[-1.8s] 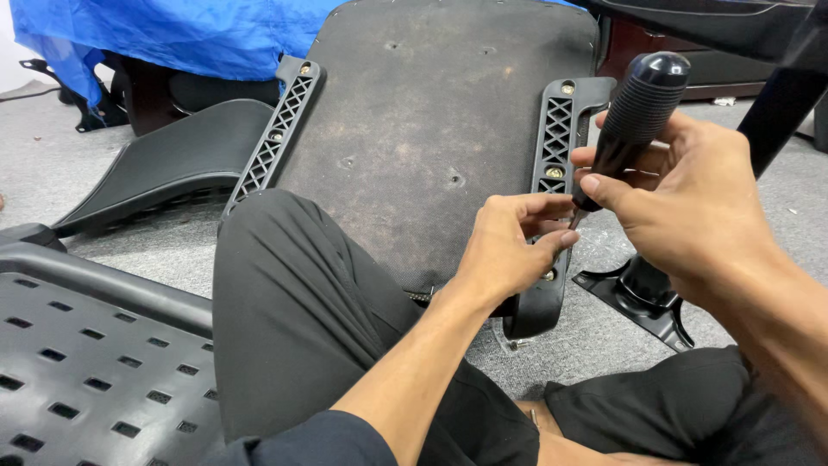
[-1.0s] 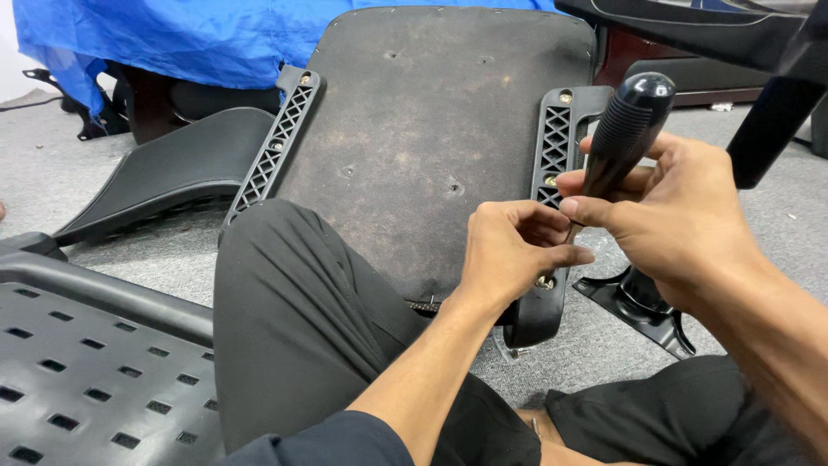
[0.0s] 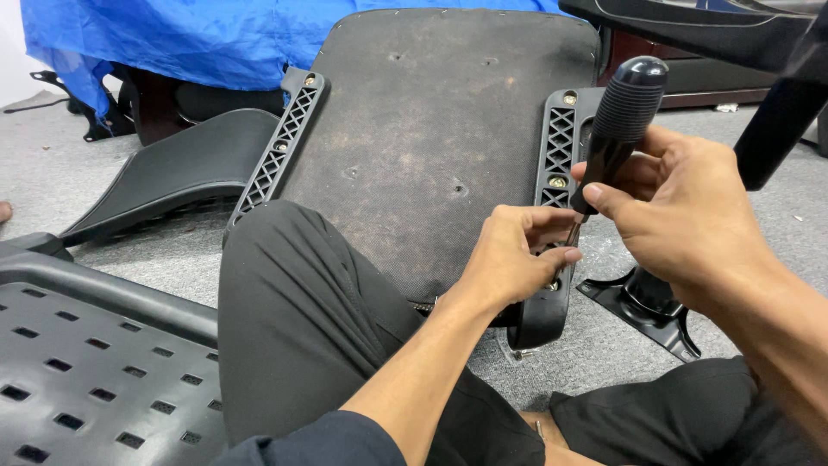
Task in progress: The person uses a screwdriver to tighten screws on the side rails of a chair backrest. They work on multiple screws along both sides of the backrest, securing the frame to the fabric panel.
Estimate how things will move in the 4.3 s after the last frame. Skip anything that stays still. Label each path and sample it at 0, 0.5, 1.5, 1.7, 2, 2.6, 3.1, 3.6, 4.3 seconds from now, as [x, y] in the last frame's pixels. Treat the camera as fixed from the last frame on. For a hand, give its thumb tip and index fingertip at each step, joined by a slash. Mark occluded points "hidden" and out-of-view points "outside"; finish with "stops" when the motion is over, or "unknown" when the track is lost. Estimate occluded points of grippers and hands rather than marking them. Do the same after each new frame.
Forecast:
black-handled screwdriver: [611, 148] [650, 175] [563, 151] [595, 157] [629, 152] [666, 131] [676, 135] [689, 130] [692, 137]
left hand: [585, 250]/[586, 214] [586, 269]/[570, 248] [575, 262]/[553, 248] [581, 266]/[560, 255] [564, 293]/[545, 246] [548, 291]/[543, 256] [561, 291]/[558, 279] [564, 284]/[540, 269] [530, 264]/[513, 277]
right hand: [589, 191]/[585, 160] [573, 201]/[607, 167] [558, 206]/[583, 189] [558, 211]/[576, 198] [582, 190]/[595, 177] [606, 191]/[621, 141] [609, 190]/[630, 144] [610, 184]/[632, 144] [616, 188]/[641, 144]

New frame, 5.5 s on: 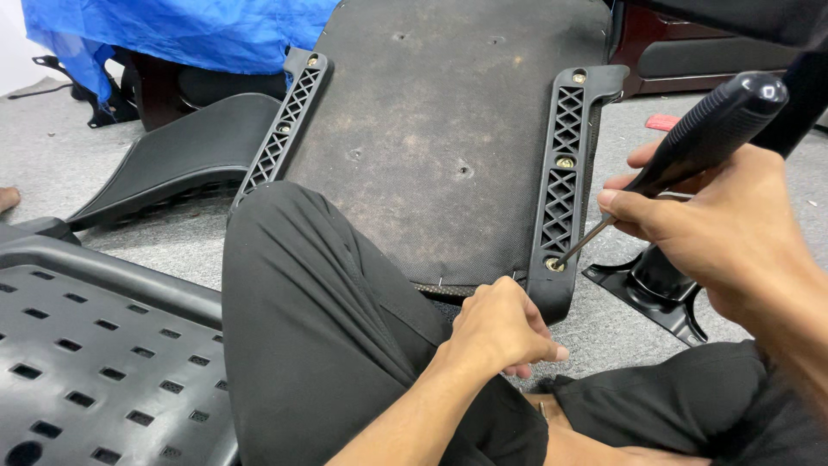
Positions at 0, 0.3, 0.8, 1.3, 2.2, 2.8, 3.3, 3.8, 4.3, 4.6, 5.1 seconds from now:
black-handled screwdriver: [683, 153] [693, 159] [681, 119] [662, 141] [647, 170] [702, 140] [710, 128] [693, 153] [672, 163] [635, 173] [517, 210]
chair backrest panel with side rails: [428, 140] [428, 140] [429, 139] [426, 141] [416, 138] [423, 140] [421, 145] [423, 145] [423, 145] [423, 145] [414, 153]
left hand: [561, 359]/[537, 351] [563, 327]/[538, 326] [590, 279]/[527, 214] [582, 290]/[522, 258] [578, 336]/[518, 307] [568, 294]/[516, 273] [554, 266]/[528, 248] [550, 224]/[546, 218] [589, 216]/[585, 186] [578, 207]/[581, 192] [546, 213]/[561, 208]
right hand: [613, 199]/[645, 144] [616, 192]/[649, 157] [604, 154]/[624, 139] [591, 178]/[620, 165] [580, 212]/[605, 202] [622, 160]/[645, 149] [616, 145]/[646, 119] [616, 164]/[628, 154] [600, 175]/[611, 169] [578, 185]/[588, 172] [526, 271]/[614, 223]

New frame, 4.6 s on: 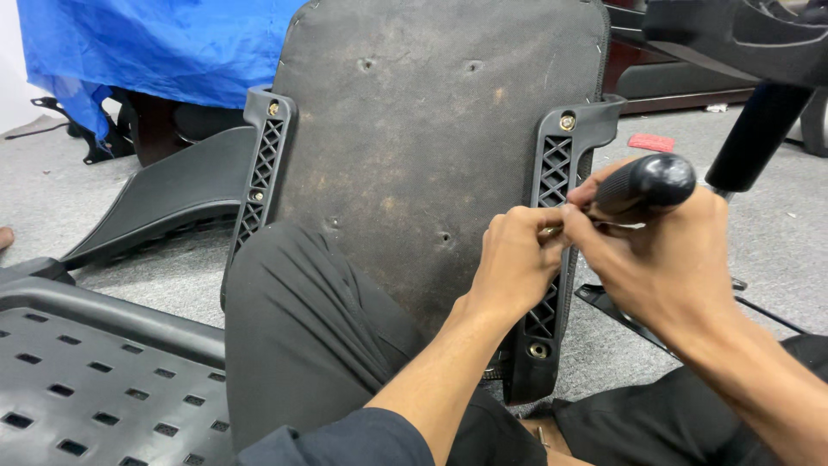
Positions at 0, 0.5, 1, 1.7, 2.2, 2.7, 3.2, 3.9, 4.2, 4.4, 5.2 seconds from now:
black-handled screwdriver: [627, 194] [513, 230] [524, 265] [553, 213] [481, 235] [474, 257] [526, 254] [492, 299] [496, 290] [499, 284] [528, 271]
left hand: [573, 226]/[576, 211] [542, 233]/[556, 227] [546, 240]/[561, 235] [535, 233]/[532, 240] [532, 232]/[539, 226] [520, 236]/[537, 229] [526, 246]/[542, 230] [522, 243]/[516, 277] [539, 311]/[518, 308] [514, 283]/[512, 315] [560, 337]/[538, 323]
right hand: [571, 208]/[581, 195] [524, 290]/[611, 240] [527, 266]/[563, 263] [512, 271]/[543, 273] [494, 280]/[519, 283] [545, 250]/[570, 237] [556, 232]/[516, 271] [525, 249]/[511, 258] [517, 249]/[500, 255] [534, 242]/[497, 245] [536, 244]/[527, 245]

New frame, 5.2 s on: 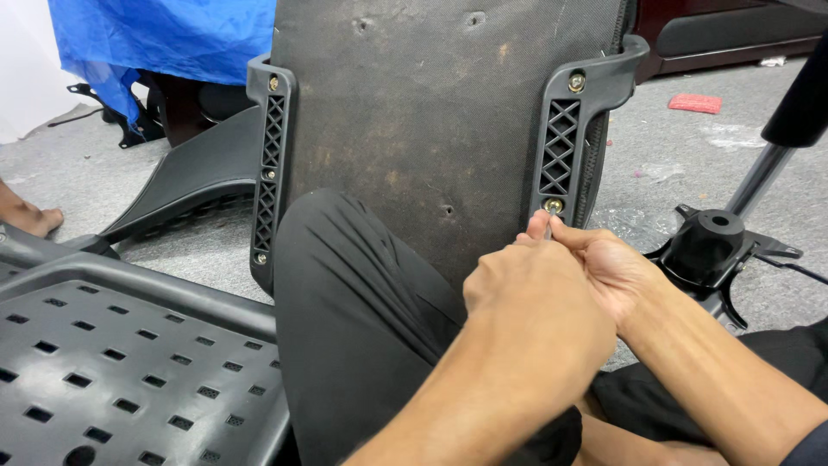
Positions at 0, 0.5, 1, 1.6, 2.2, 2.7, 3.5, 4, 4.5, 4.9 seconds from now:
black-handled screwdriver: [543, 246] [507, 260] [533, 291] [553, 295] [518, 284] [510, 293] [505, 296] [532, 271] [518, 285] [508, 296]
left hand: [577, 313]/[554, 299] [565, 234]/[541, 263] [580, 237]/[566, 287] [585, 285]/[580, 283] [544, 254]/[545, 253] [538, 270]/[543, 293] [533, 265]/[540, 289] [579, 221]/[581, 278] [608, 310]/[583, 308] [553, 269]/[545, 289]
right hand: [554, 218]/[543, 219] [555, 220]/[537, 221] [559, 213]/[537, 212] [547, 202]/[526, 216] [564, 205]/[540, 223] [537, 261]/[539, 252] [575, 215]/[571, 253] [569, 230]/[550, 245] [550, 234]/[527, 252] [564, 222]/[541, 231]

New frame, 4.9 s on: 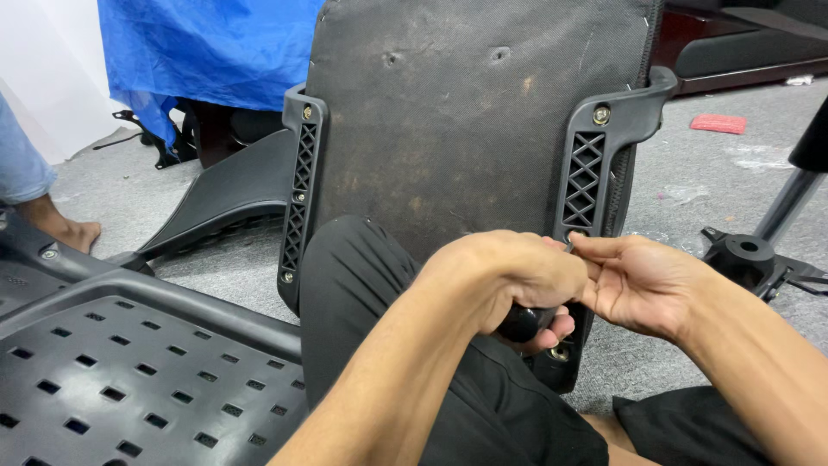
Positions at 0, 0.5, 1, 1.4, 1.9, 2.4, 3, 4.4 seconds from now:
black-handled screwdriver: [528, 311] [524, 310] [520, 309] [528, 298] [533, 301] [537, 304] [551, 329] [541, 302]
left hand: [573, 285]/[565, 304] [648, 332]/[603, 312] [562, 281]/[555, 297] [585, 264]/[575, 278] [591, 306]/[575, 313] [594, 276]/[578, 284] [605, 295]/[583, 307] [583, 239]/[580, 258]
right hand: [584, 238]/[561, 247] [568, 255]/[544, 264] [564, 230]/[545, 238] [571, 232]/[553, 237] [570, 238]/[548, 246] [571, 223]/[562, 240] [566, 241]/[545, 252] [577, 238]/[565, 237]

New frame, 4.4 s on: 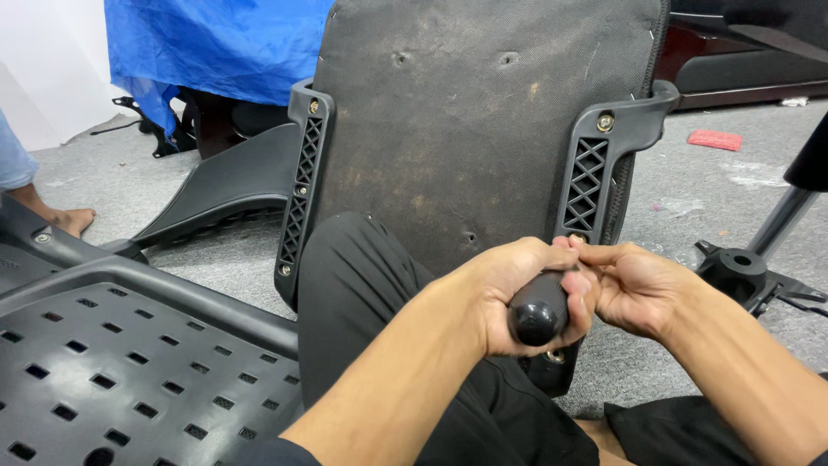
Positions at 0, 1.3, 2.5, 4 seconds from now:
black-handled screwdriver: [541, 306] [532, 302] [517, 306] [552, 302]
left hand: [588, 245]/[585, 264] [566, 245]/[553, 267] [571, 276]/[555, 291] [606, 257]/[597, 300]
right hand: [579, 244]/[567, 242] [603, 244]/[556, 267] [586, 236]/[564, 243] [585, 247]/[571, 252]

